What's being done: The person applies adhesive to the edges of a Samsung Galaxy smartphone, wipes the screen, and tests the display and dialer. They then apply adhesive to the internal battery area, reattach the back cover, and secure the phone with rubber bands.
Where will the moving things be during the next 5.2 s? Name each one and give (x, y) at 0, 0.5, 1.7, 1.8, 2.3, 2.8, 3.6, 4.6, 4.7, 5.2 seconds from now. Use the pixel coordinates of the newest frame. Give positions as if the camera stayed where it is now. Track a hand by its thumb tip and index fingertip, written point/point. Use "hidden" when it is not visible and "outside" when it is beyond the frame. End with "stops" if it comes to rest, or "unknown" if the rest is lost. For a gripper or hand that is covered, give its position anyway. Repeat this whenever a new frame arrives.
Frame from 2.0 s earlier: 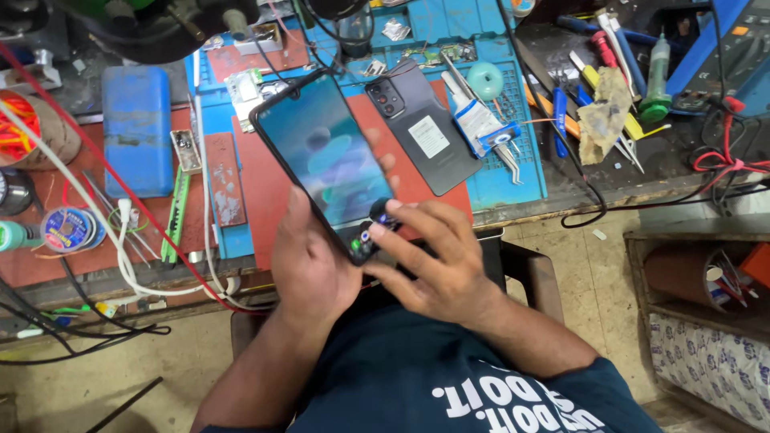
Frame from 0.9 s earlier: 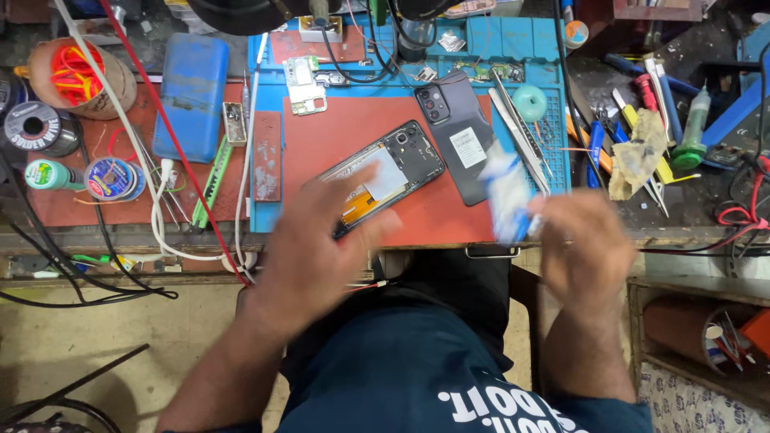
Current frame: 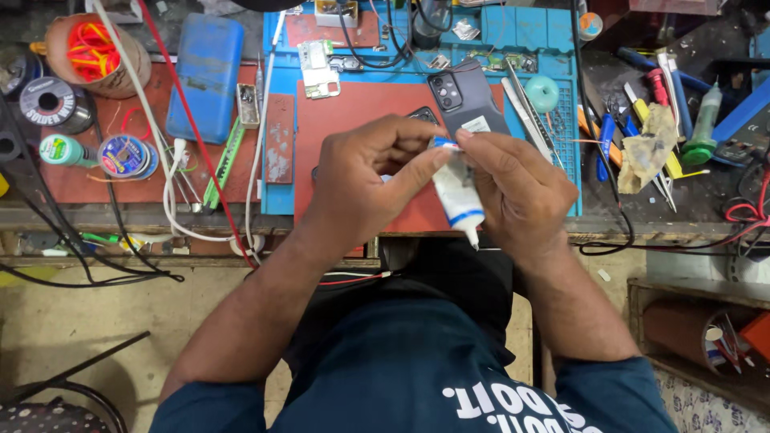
Samsung smartphone: (391, 150) (391, 150) (380, 182) (360, 179) (397, 263) (396, 227) (403, 213) (401, 216) stops
white and blue glue tube: (456, 190) (442, 206) (423, 156) (431, 157) (424, 204) (405, 253) (341, 285) (340, 282) (345, 275) (362, 249)
left hand: (439, 159)/(438, 138) (444, 168)/(445, 157) (333, 244)/(267, 174) (316, 235)/(249, 156) (326, 211)/(372, 158) (326, 215)/(361, 164) (328, 213)/(368, 154) (331, 217)/(372, 155) (332, 217)/(373, 155) (330, 219)/(378, 159)
right hand: (466, 152)/(463, 133) (457, 168)/(462, 152) (435, 161)/(441, 147) (449, 162)/(451, 152) (433, 205)/(441, 191) (414, 256)/(423, 225) (361, 262)/(352, 264) (358, 264)/(353, 261) (367, 257)/(358, 255) (379, 233)/(372, 227)

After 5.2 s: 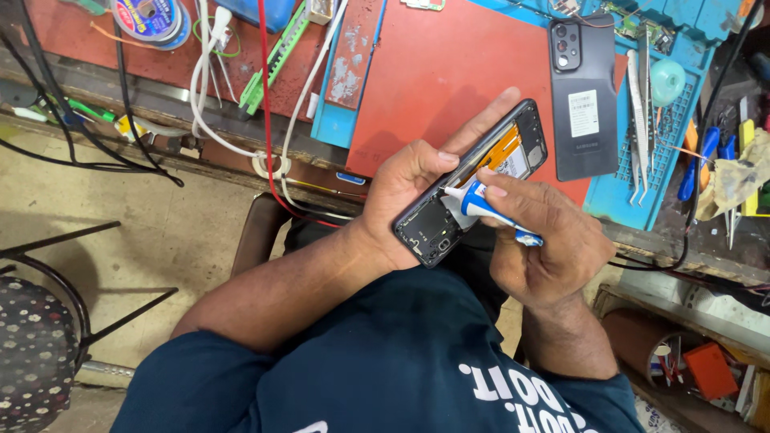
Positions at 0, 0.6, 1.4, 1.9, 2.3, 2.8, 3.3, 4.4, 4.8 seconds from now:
Samsung smartphone: (472, 183) (473, 186) (487, 192) (492, 188) (497, 185) (505, 175) (556, 179) (505, 158) (509, 161)
white and blue glue tube: (488, 209) (535, 180) (609, 148) (613, 174) (616, 196) (610, 229) (700, 186) (485, 221) (497, 215)
left hand: (445, 159)/(513, 108) (448, 164)/(517, 111) (462, 171)/(533, 115) (463, 170)/(531, 105) (467, 166)/(533, 100) (479, 164)/(541, 107) (445, 121)/(576, 73) (469, 110)/(533, 94) (473, 112)/(536, 101)
right hand: (495, 196)/(497, 187) (541, 167)/(546, 158) (602, 139)/(615, 129) (602, 165)/(614, 158) (605, 186)/(617, 181) (609, 227)/(620, 209) (716, 195)/(686, 159) (486, 207)/(491, 203) (501, 203)/(501, 200)

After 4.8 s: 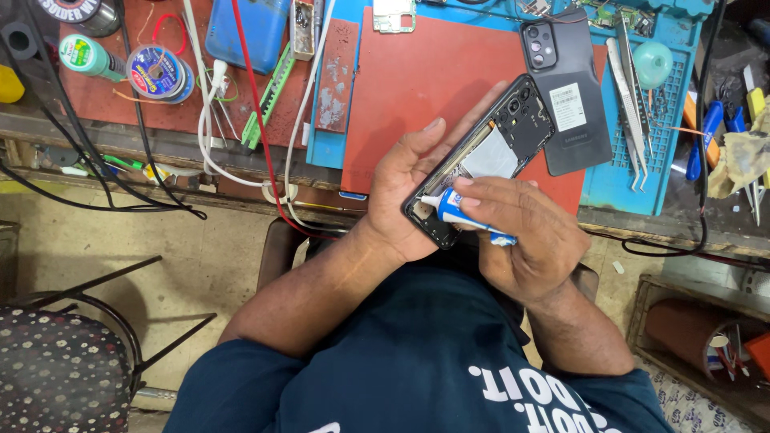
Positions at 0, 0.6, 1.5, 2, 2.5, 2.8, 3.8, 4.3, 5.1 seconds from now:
Samsung smartphone: (481, 160) (481, 166) (482, 177) (482, 177) (475, 170) (460, 166) (455, 160) (501, 146) (490, 151)
black phone back cover with white label: (565, 93) (565, 93) (565, 93) (565, 93) (565, 93) (565, 93) (600, 139) (700, 172) (489, 147)
white and blue glue tube: (464, 214) (497, 188) (578, 142) (599, 140) (603, 168) (667, 183) (752, 173) stops
left hand: (435, 119)/(501, 98) (440, 124)/(509, 100) (459, 139)/(530, 106) (459, 139)/(528, 103) (455, 126)/(523, 93) (446, 130)/(492, 119) (453, 192)/(423, 60) (473, 192)/(459, 78) (438, 195)/(425, 57)
right hand: (476, 202)/(471, 199) (520, 182)/(510, 171) (593, 137)/(603, 122) (607, 130)/(628, 122) (615, 161)/(632, 153) (683, 178)/(703, 172) (596, 182)/(649, 130) outside/(697, 151) (500, 195)/(478, 152)

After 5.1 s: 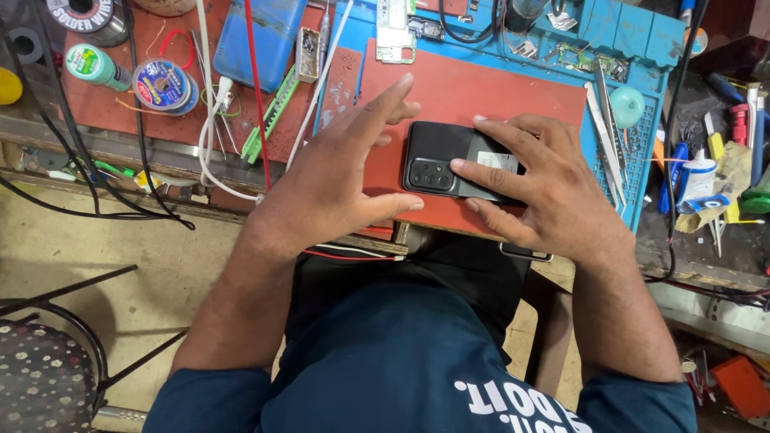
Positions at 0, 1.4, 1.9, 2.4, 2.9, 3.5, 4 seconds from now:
Samsung smartphone: (467, 162) (467, 162) (478, 166) (475, 175) (482, 170) (476, 147) (498, 163)
black phone back cover with white label: (467, 161) (486, 165) (496, 163) (489, 177) (496, 178) (509, 152) (524, 167)
beige wiping cloth: (727, 183) (727, 183) (727, 183) (727, 183) (727, 183) (727, 183) (718, 157)
left hand: (418, 205)/(405, 75) (445, 204)/(476, 152) (465, 205)/(491, 151) (468, 188)/(467, 134) (489, 173)/(482, 144) (521, 175)/(514, 160) (533, 175)/(539, 156)
right hand: (476, 207)/(455, 166) (492, 210)/(513, 160) (510, 211)/(528, 173) (520, 208)/(557, 150) (548, 188)/(563, 170) (531, 229)/(540, 206) (738, 170)/(753, 163)

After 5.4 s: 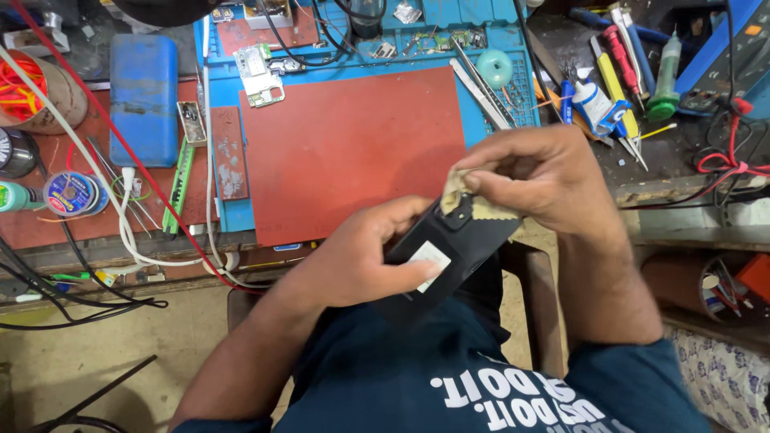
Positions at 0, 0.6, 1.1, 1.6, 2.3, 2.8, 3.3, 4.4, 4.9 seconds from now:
Samsung smartphone: (445, 250) (421, 235) (422, 237) (424, 227) (401, 220) (376, 207) (338, 228) (414, 172) (421, 166)
black phone back cover with white label: (445, 253) (423, 243) (424, 244) hidden hidden hidden hidden hidden hidden
beige wiping cloth: (472, 198) (447, 217) (583, 83) stops
black phone case: hidden hidden hidden hidden hidden hidden (633, 125) (416, 138) (416, 138)
left hand: (433, 270)/(451, 221) (423, 232)/(423, 205) (438, 233)/(435, 213) (415, 237)/(422, 229) (401, 232)/(403, 200) (377, 219)/(373, 181) (341, 237)/(331, 202) unknown
right hand: (475, 178)/(469, 164) (453, 212)/(453, 198) (500, 197)/(510, 161) (478, 258)/(483, 214) outside unknown

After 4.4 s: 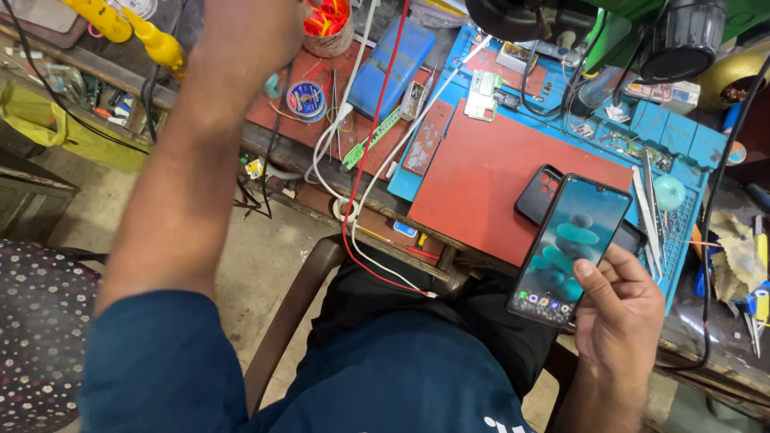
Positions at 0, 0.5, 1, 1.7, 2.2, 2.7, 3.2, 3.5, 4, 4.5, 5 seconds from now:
Samsung smartphone: (568, 250) (572, 249) (609, 261) (614, 276) (570, 256) (549, 279) (533, 286) (549, 300) (508, 275) (545, 288) (511, 267)
bunch of red and yellow rubber bands: hidden hidden (389, 32) (563, 198) (581, 193) stops
red rubber band: hidden hidden hidden (560, 177) (586, 262) (590, 329) (597, 295) (558, 295) (562, 326) (532, 289) (548, 311)
right hand: (581, 265)/(588, 242) (586, 265)/(598, 241) (620, 276)/(634, 248) (621, 290)/(635, 270) (603, 273)/(624, 255) (619, 379)/(607, 324) (580, 310)/(596, 288) (550, 330)/(586, 284) (592, 374)/(600, 357) (515, 310)/(549, 275) (574, 390)/(600, 404)

